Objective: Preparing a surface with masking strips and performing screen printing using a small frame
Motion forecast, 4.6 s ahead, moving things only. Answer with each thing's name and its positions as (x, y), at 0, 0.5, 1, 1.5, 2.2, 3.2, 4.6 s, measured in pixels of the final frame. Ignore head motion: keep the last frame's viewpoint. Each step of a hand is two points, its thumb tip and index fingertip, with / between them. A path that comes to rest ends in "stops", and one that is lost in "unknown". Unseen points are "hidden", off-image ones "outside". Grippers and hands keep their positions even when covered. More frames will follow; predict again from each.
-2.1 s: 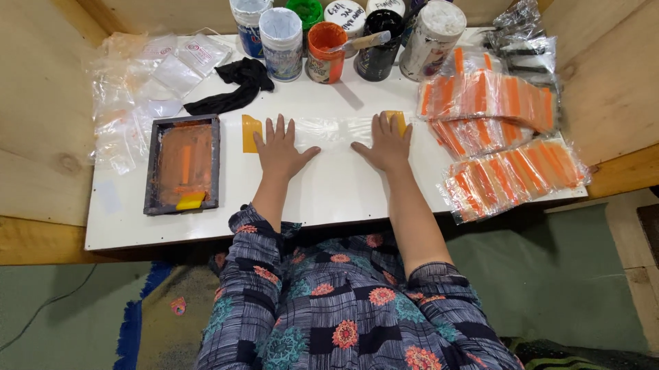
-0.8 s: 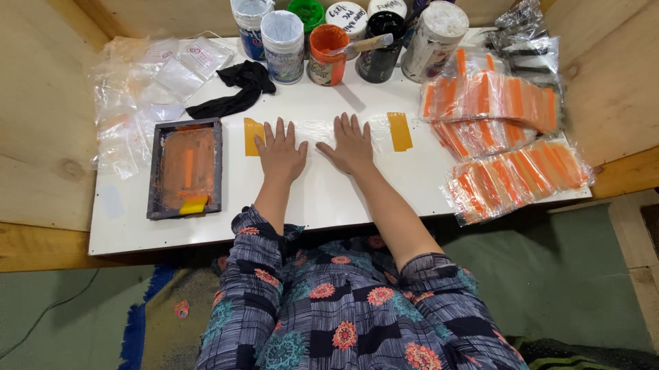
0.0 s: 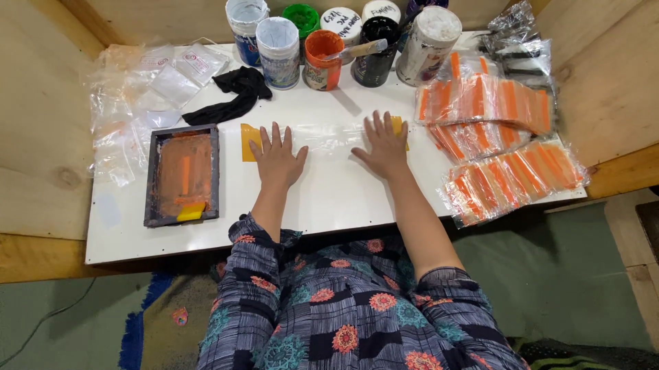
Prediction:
left hand: (304, 147)/(287, 131) (306, 146)/(298, 132) (379, 142)/(377, 128) (388, 156)/(375, 122) (380, 157)/(374, 120) (373, 157)/(355, 126) (292, 142)/(286, 126)
right hand: (350, 145)/(365, 120) (396, 125)/(398, 119) (396, 128)/(396, 124) (384, 129)/(394, 121) (367, 135)/(377, 121) (363, 138)/(376, 120) (278, 144)/(289, 124)

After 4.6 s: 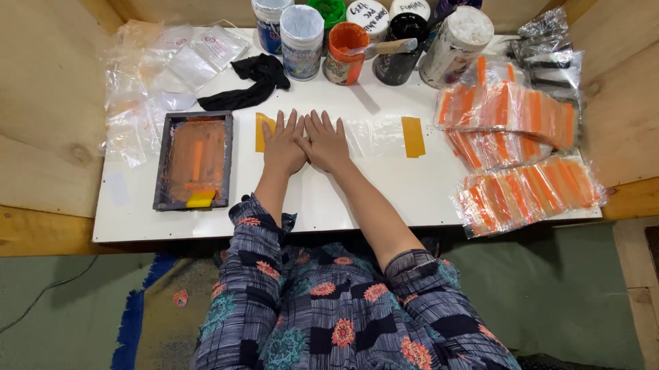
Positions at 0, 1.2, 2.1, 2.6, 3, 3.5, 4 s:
left hand: (309, 136)/(303, 118) (307, 136)/(304, 120) (324, 149)/(305, 121) (317, 151)/(304, 119) (309, 150)/(303, 120) (317, 149)/(304, 118) (322, 147)/(303, 118)
right hand: (294, 137)/(305, 117) (370, 141)/(388, 126) (352, 146)/(368, 123) (304, 140)/(318, 112) (296, 140)/(309, 118) (311, 142)/(325, 117) (343, 126)/(365, 100)

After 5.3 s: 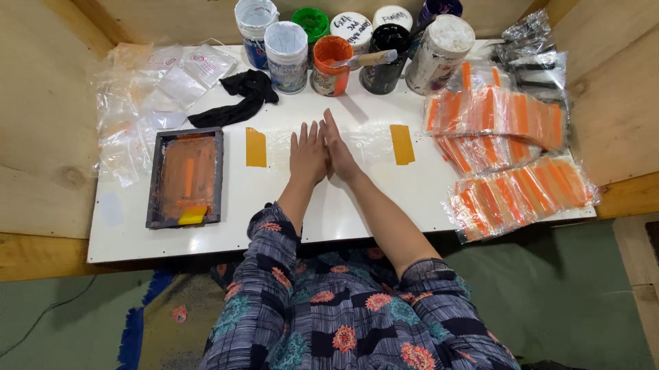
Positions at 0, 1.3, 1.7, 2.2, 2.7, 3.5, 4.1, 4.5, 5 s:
piece of yellow tape: (402, 144) (402, 144) (402, 144) (402, 144) (399, 145) (392, 134) (397, 143) stops
clear plastic strip: (354, 146) (354, 146) (354, 146) (354, 146) (325, 148) stops
left hand: (328, 149)/(324, 128) (326, 145)/(319, 130) (340, 155)/(321, 130) (343, 157)/(320, 126) (379, 153)/(368, 128) (386, 159)/(371, 124) (382, 162)/(378, 142) (386, 171)/(380, 142) (374, 168)/(371, 148)
right hand: (337, 138)/(328, 109) (381, 128)/(392, 113) (377, 147)/(378, 132) (378, 147)/(391, 119) (402, 132)/(406, 120) (392, 130)/(390, 119) (391, 126)/(388, 123) (379, 127)/(386, 119) (396, 116)/(394, 112)

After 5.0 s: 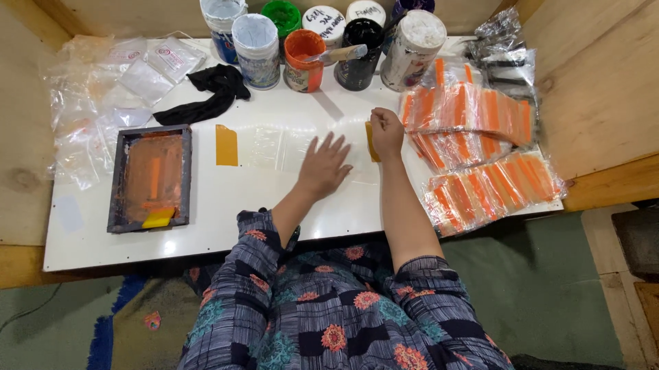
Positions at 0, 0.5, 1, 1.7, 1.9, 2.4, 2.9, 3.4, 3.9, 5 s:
clear plastic strip: (300, 144) (325, 143) (325, 141) (321, 140) (320, 139) (322, 141) (299, 144) stops
left hand: (352, 167)/(350, 147) (338, 156)/(322, 131) (323, 144)/(314, 130) (322, 145)/(314, 133) (321, 147)/(313, 133) (322, 149)/(311, 134) (302, 153)/(284, 136) (280, 151)/(264, 137) (262, 146)/(252, 132) (262, 148)/(258, 132)
right hand: (375, 114)/(372, 110) (382, 112)/(378, 112) (362, 122)/(363, 117) (363, 126)/(365, 115) (368, 128)/(369, 113) (382, 117)/(380, 111) (350, 128)/(354, 115) (355, 126)/(357, 115) (321, 125)/(333, 105) (296, 150)/(311, 124)

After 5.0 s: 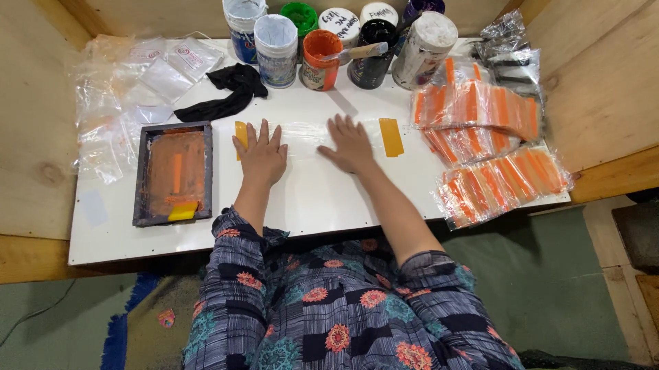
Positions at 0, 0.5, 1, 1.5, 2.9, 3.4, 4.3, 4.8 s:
small dark screen printing frame: (174, 173) (174, 173) (174, 173) (174, 173) (184, 171) (241, 148) (378, 135) (386, 141)
left hand: (283, 145)/(278, 129) (278, 141)/(272, 126) (280, 145)/(268, 129) (280, 144)/(266, 126) (149, 189)/(144, 192) (216, 177)/(211, 165) (375, 185)/(350, 145) (378, 179)/(358, 151)
right hand: (316, 146)/(329, 122) (388, 122)/(393, 109) (374, 143)/(380, 119) (374, 146)/(378, 122) (230, 198)/(224, 168) (282, 162)/(278, 142) (410, 147)/(412, 136) (421, 149)/(418, 141)

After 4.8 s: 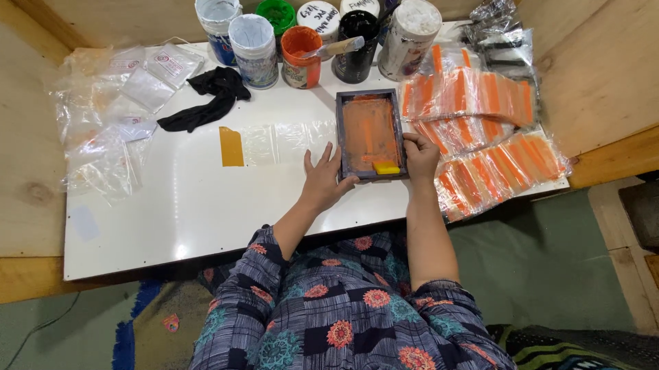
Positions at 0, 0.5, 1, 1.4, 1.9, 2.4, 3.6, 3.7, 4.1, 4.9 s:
small dark screen printing frame: (371, 136) (368, 128) (361, 126) (362, 127) (368, 124) (365, 111) (352, 133) stops
yellow squeegee: (386, 168) (386, 168) (386, 168) (386, 168) (386, 168) (386, 168) (386, 168) (386, 168) (379, 167) (366, 165)
left hand: (361, 177)/(341, 148) (350, 170)/(340, 143) (339, 164)/(334, 145) (339, 164)/(333, 144) (332, 158)/(330, 148) (332, 158)/(330, 148) (336, 162)/(333, 149) (337, 162)/(334, 148) (342, 163)/(337, 146) (351, 178)/(340, 152)
right hand: (407, 141)/(404, 133) (412, 141)/(407, 125) (370, 168)/(381, 144) (367, 157)/(359, 154) (386, 155)/(379, 148) (385, 130)/(381, 112) (368, 170)/(363, 165) (369, 170)/(364, 165) (371, 167)/(364, 163) (378, 169)/(377, 158)

